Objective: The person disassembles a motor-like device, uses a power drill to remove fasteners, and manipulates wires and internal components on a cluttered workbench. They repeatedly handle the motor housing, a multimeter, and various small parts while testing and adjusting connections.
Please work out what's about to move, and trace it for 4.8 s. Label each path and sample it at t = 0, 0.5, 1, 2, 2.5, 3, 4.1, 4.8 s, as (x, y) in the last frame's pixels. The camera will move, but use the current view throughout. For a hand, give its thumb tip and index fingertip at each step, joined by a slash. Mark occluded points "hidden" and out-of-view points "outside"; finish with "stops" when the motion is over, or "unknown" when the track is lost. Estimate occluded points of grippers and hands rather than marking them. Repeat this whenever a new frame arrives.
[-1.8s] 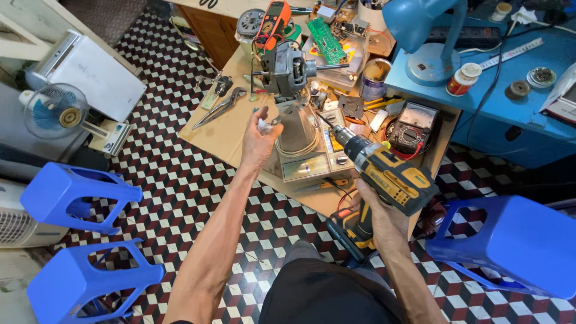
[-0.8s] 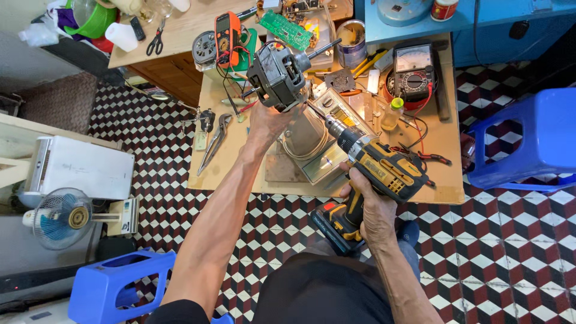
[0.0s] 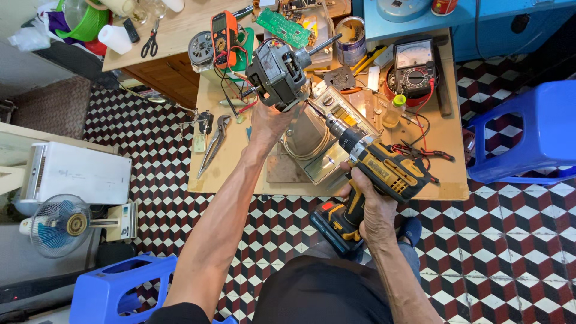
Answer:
yellow and black cordless drill: (380, 169) (368, 177) stops
right hand: (354, 173)/(354, 163) (342, 183)/(344, 173) (349, 181)/(351, 167) (342, 181)/(343, 170) (347, 178)/(350, 169) (347, 182)/(344, 168) (339, 180)/(341, 173) (342, 182)/(346, 174)

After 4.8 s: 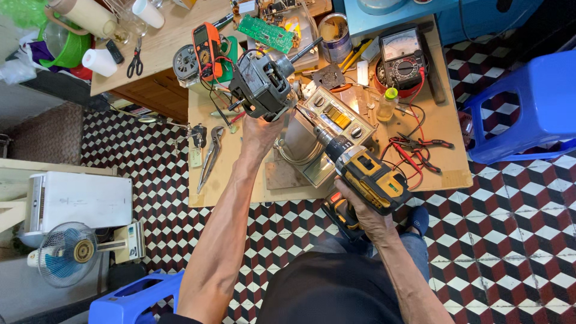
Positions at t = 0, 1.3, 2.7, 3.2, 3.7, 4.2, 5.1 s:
yellow and black cordless drill: (365, 176) (363, 174) (365, 177) (479, 164) (447, 147) (406, 161) (406, 161)
table fan body with exposed motor: (288, 121) (288, 120) (288, 123) (292, 121) (294, 128) (283, 124) (295, 132)
left hand: (287, 109)/(284, 100) (286, 110)/(287, 104) (290, 114)/(289, 112) (292, 112)/(279, 104) (290, 128)/(282, 125) (293, 117)/(284, 112) (295, 126)/(279, 116)
right hand: (340, 186)/(343, 177) (349, 190)/(338, 180) (356, 190)/(353, 178) (458, 168)/(461, 163) (422, 157)/(421, 159) (331, 54)/(322, 55) (254, 46)/(258, 51)

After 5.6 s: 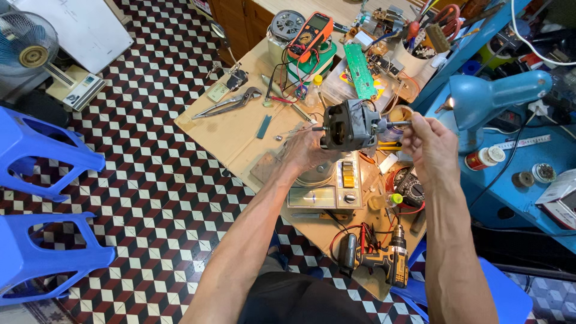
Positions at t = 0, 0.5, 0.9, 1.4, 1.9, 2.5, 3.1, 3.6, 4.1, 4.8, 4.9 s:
crumpled white tissue: hidden hidden hidden hidden (267, 156) (341, 82) (328, 73) (334, 103) (337, 88) (334, 206) (335, 209)
left hand: (341, 156)/(334, 139) (342, 156)/(337, 142) (342, 157)/(337, 137) (342, 153)/(338, 133) (306, 147)/(300, 143) (367, 87)/(363, 85) (353, 70)/(361, 83) (360, 106)/(357, 98) (356, 89)/(349, 85) (329, 200)/(337, 187) (336, 209)/(340, 193)
right hand: (416, 114)/(410, 121) (416, 147)/(409, 153) (400, 87)/(398, 96) (421, 123)/(419, 132) (435, 128)/(430, 133) (431, 131)/(430, 129) (430, 134)/(425, 134) (423, 152)/(420, 150) (420, 158)/(416, 156) (339, 223)/(339, 211) (340, 222)/(336, 214)

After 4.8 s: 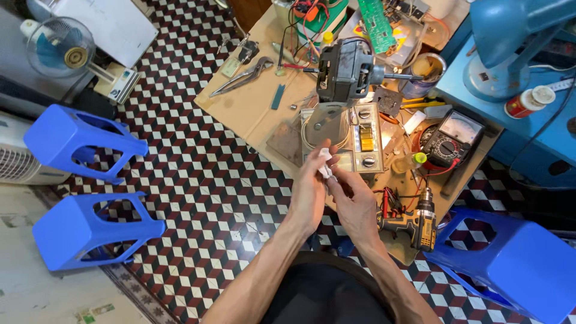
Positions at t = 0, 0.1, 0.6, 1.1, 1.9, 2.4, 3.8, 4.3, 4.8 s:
table fan body with exposed motor: (337, 110) (337, 110) (337, 110) (329, 120) (320, 97) (322, 116) (337, 96) (342, 77) (342, 77)
crumpled white tissue: (325, 164) (327, 168) (340, 165) hidden hidden hidden hidden (302, 123) (304, 95)
left hand: (317, 158)/(328, 145) (326, 166)/(332, 150) (301, 155)/(311, 137) (324, 78)/(347, 72) (317, 61)/(328, 72) (325, 79)/(332, 85) (323, 88)/(340, 81) (312, 85)/(317, 92) (314, 77)/(324, 83)
right hand: (330, 181)/(332, 169) (333, 180)/(331, 173) (346, 162)/(341, 162) (313, 132)/(324, 136) (309, 111)/(318, 101) (307, 98)/(317, 106) (329, 119)/(335, 123) (317, 108)/(322, 114) (311, 79)/(320, 80)

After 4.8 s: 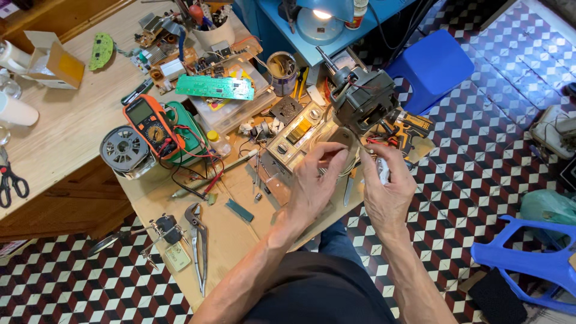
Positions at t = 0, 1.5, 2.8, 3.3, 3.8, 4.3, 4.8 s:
table fan body with exposed motor: (340, 126) (355, 133) (344, 157) stops
crumpled white tissue: (383, 169) (454, 55) (416, 230) (339, 259) (267, 222) (254, 197) (243, 167)
thin metal rod: (257, 173) (257, 173) (257, 173) (257, 173) (253, 196) (264, 167) hidden
left hand: (338, 156)/(340, 149) (383, 145)/(341, 123) (421, 245)/(408, 233) (353, 268)/(324, 259) (253, 237)/(246, 230) (248, 180)/(247, 175) (239, 105)/(243, 111)
right hand: (361, 157)/(368, 149) (431, 53)/(418, 58) (393, 201)/(383, 216) (332, 239)/(326, 243) (276, 216)/(275, 212) (272, 206)/(270, 190) (283, 205)/(288, 191)

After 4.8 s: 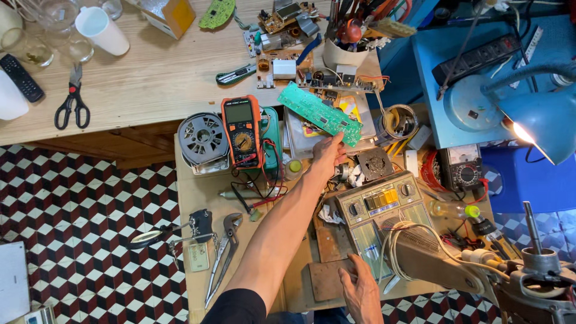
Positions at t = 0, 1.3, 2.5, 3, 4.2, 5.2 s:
orange digital multimeter: (242, 131) (242, 131) (242, 131) (242, 131) (242, 131) (234, 194)
long green circuit board: (320, 113) (316, 129) stops
left hand: (342, 134)/(340, 138) (341, 221)/(343, 217) (325, 187)/(330, 178) (326, 218)/(326, 198) (264, 217)/(265, 212) (243, 184)/(201, 158)
right hand: (341, 270)/(352, 255) (331, 295)/(338, 278) (331, 291)/(329, 275) (328, 293)/(327, 273) (317, 284)/(318, 267) (307, 282)/(310, 268)

